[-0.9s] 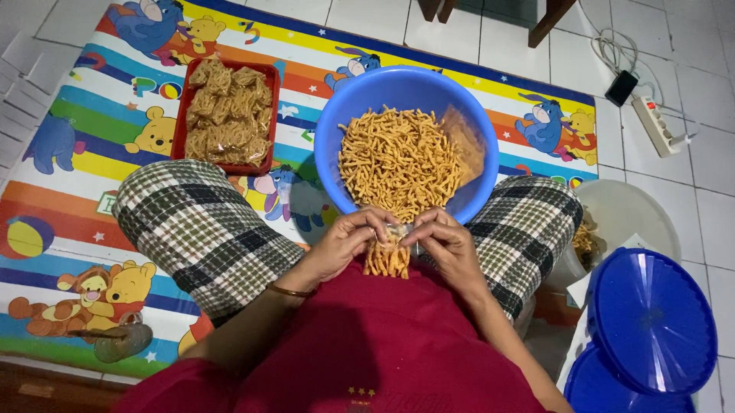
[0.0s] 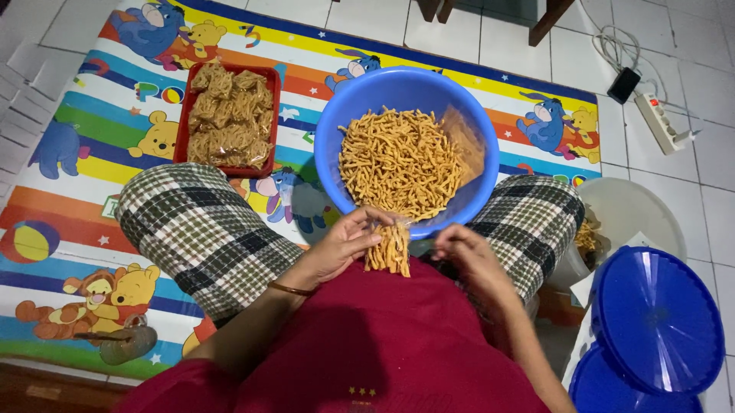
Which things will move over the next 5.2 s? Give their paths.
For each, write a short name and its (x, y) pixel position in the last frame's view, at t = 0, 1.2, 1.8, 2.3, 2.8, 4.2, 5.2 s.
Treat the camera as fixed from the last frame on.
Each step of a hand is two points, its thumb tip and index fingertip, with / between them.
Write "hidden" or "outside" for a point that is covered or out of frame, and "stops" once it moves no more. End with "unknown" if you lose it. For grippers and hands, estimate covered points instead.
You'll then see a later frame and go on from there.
small clear bag filled with snack sticks: (388, 247) (348, 207) (240, 96) (260, 80) stops
left hand: (386, 239)/(390, 223) (354, 220)/(368, 223) (243, 141)/(242, 140) (240, 148)/(216, 136) (248, 60)/(238, 46) (418, 154)/(431, 136) (408, 148)/(416, 138)
right hand: (445, 246)/(437, 242) (544, 288)/(543, 278) (571, 250)/(579, 229) (595, 272)/(593, 256) (560, 229)/(573, 207) (484, 119)/(487, 99) (479, 116)/(480, 101)

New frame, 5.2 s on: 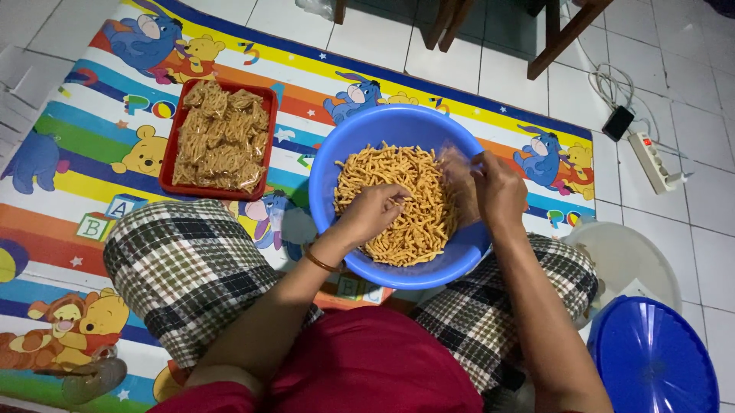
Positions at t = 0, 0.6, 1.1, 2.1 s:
empty clear plastic bag: (457, 178) (421, 213) (409, 226) (400, 230)
left hand: (399, 210)/(407, 198) (410, 187)/(396, 151) (405, 204)/(421, 164) (408, 209)/(417, 193)
right hand: (475, 174)/(476, 161) (433, 187)/(439, 179) (424, 188)/(423, 190) (422, 192)/(422, 193)

